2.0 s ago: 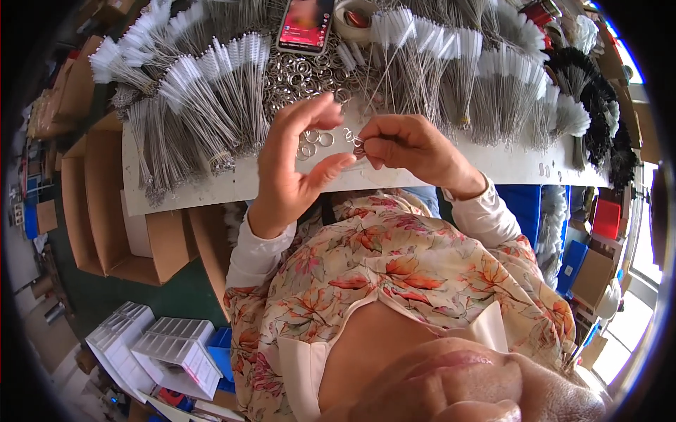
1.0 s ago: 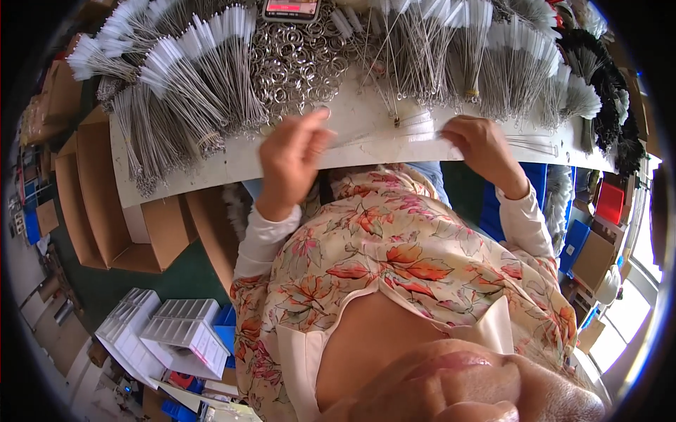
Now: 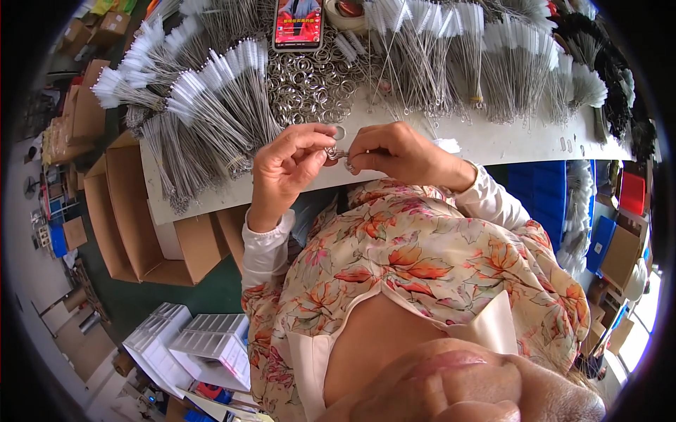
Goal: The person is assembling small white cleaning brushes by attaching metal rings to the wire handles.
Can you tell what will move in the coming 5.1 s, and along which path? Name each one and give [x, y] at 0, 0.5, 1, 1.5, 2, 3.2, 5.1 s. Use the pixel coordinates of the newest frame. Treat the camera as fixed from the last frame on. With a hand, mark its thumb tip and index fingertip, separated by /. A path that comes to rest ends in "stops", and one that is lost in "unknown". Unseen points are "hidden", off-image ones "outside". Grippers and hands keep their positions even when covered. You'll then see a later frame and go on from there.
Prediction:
bunch of white wire brushes: [353, 166] [339, 113] [322, 113] [319, 114] [351, 135] [288, 153] hidden
small bunch of white wire brushes: [407, 150] [369, 147] [359, 150] [360, 133] [356, 130] [285, 152] hidden
metal ring: [332, 152] [323, 122] [315, 110] [308, 110] [304, 115] [268, 130] hidden
left hand: [323, 153]/[330, 142] [319, 129]/[316, 101] [308, 116]/[306, 86] [299, 103]/[304, 100] [288, 105]/[303, 106] [242, 125]/[270, 116] [285, 224]/[285, 220]
right hand: [359, 163]/[355, 164] [348, 119]/[341, 134] [327, 111]/[324, 114] [329, 113]/[326, 116] [331, 119]/[324, 118] [300, 93]/[290, 79] [344, 130]/[336, 131]

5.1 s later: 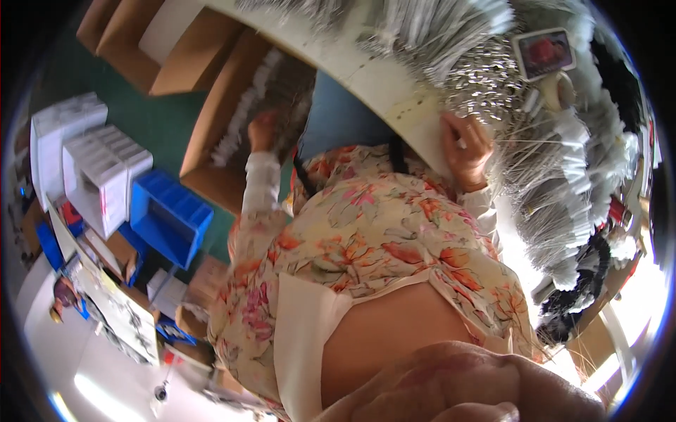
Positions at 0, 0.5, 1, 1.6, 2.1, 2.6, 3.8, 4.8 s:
bunch of white wire brushes: hidden hidden hidden hidden outside hidden [538, 160] [426, 187]
right hand: [447, 121]/[447, 117] [588, 170]/[600, 169] [576, 108]/[575, 108] [602, 93]/[597, 92] [575, 66]/[573, 68] [615, 188]/[613, 186] [558, 151]/[541, 112] [572, 185]/[544, 100]

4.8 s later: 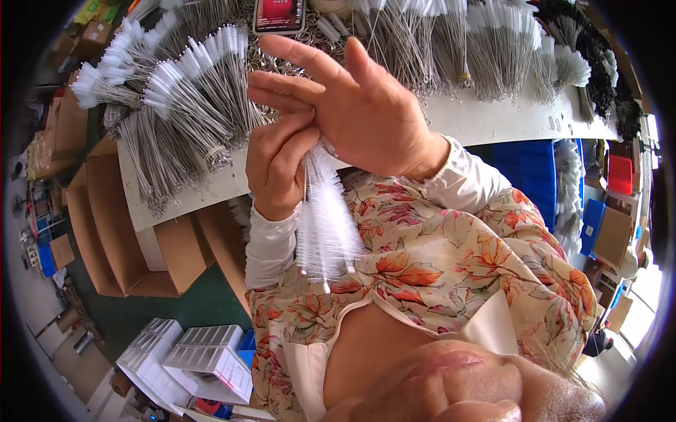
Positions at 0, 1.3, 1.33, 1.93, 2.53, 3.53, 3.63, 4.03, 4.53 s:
bunch of white wire brushes: [320, 190] [259, 138] [248, 147] [364, 119] [371, 165] [352, 134] [350, 141] [399, 150] [422, 121]
metal ring: hidden hidden hidden hidden hidden [340, 121] [340, 127] [348, 143] [331, 154]
left hand: [309, 139]/[313, 124] [282, 187]/[266, 203] [271, 187]/[248, 211] [342, 126]/[350, 108] [383, 169]/[372, 141] [341, 109]/[340, 102] [339, 116]/[342, 103] [351, 130]/[357, 116] [338, 154]/[340, 126]
right hand: [357, 38]/[270, 49] [363, 104]/[288, 141] [361, 101]/[287, 142] [393, 58]/[374, 61] [385, 162]/[383, 166] [371, 133]/[362, 125] [370, 144]/[362, 133] [373, 159]/[369, 151] [372, 167]/[361, 163]

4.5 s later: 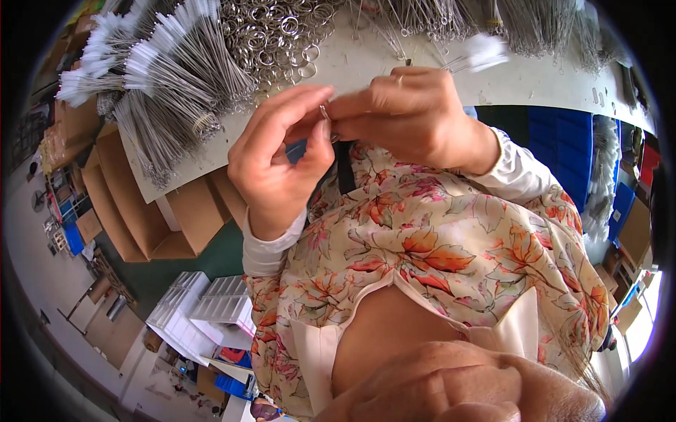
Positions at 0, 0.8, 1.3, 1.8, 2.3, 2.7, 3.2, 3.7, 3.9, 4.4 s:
bunch of white wire brushes: [438, 72] [325, 95] [384, 85] stops
metal ring: [324, 114] [308, 84] [309, 114] stops
bunch of thin white wire brushes: hidden hidden hidden [94, 126] [139, 121] [134, 128] [134, 131] [115, 129] [112, 111] [214, 184]
left hand: [319, 120]/[318, 86] [303, 94]/[296, 63] [202, 53]/[196, 63] [112, 128]/[117, 125] [147, 130]/[151, 131] [149, 136]/[151, 139] [148, 142]/[152, 147] [128, 144]/[129, 137] [131, 127]/[146, 109] [227, 99]/[213, 81]
right hand: [367, 132]/[350, 129] [328, 102]/[329, 99] [365, 0]/outside outside outside unknown

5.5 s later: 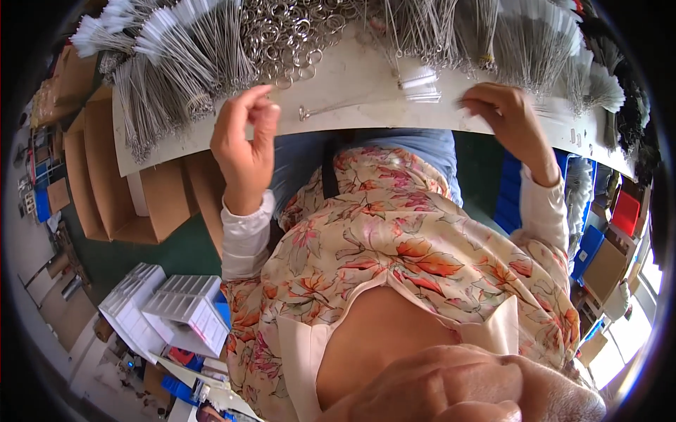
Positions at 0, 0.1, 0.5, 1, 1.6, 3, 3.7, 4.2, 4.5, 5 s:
bunch of white wire brushes: [375, 97] [375, 97] [398, 99] [401, 97] [344, 122] [256, 167] [240, 216] [280, 155] hidden hidden
metal ring: [303, 113] [303, 113] [292, 109] [307, 97] [303, 82] [234, 148] hidden hidden hidden hidden
bunch of thin white wire brushes: [539, 110] [557, 123] [325, 129] [333, 115] [312, 74] [254, 160] [240, 216] [280, 155] hidden hidden
left hand: [288, 106]/[272, 90] [282, 111]/[270, 103] [291, 112]/[287, 114] [296, 100]/[304, 83] [297, 94]/[289, 57] [215, 149]/[233, 138] [259, 187]/[259, 184] [294, 181]/[290, 179] [229, 182]/[233, 177] [163, 3]/[156, 17]
right hand: [473, 102]/[467, 98] [489, 102]/[489, 98] [339, 128]/[334, 125] [343, 118]/[337, 110] [325, 73]/[316, 79] [264, 153]/[258, 146] [310, 141]/[309, 138] [312, 140]/[311, 138] [311, 143]/[310, 143] outside

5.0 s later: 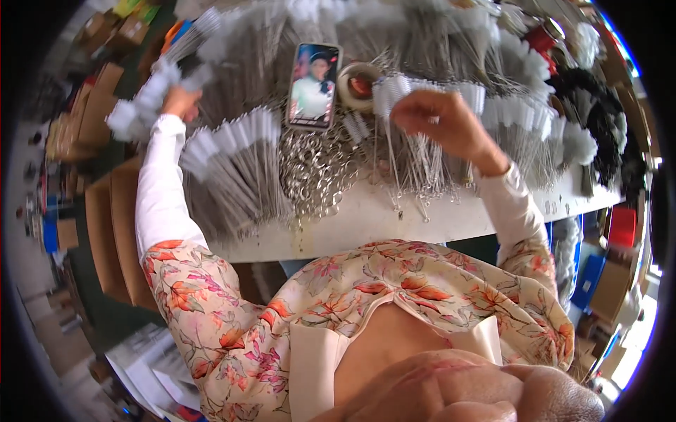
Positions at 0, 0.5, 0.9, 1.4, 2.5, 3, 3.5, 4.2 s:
bunch of white wire brushes: hidden [189, 27] [245, 35] [168, 27] [218, 170] [196, 232] [256, 175] [414, 222]
left hand: [200, 91]/[195, 103] [193, 33]/[195, 39] [255, 52]/[250, 57] [176, 39]/[181, 34] [243, 190]/[266, 191] [207, 234]/[222, 232] [294, 180]/[303, 166] [406, 217]/[416, 208]
right hand: [401, 121]/[395, 111] [372, 28]/[374, 28] [438, 12]/[437, 0] [426, 12]/[432, 15] [547, 29]/[552, 37] [517, 55]/[529, 62] [524, 38]/[506, 35] [433, 169]/[417, 167]

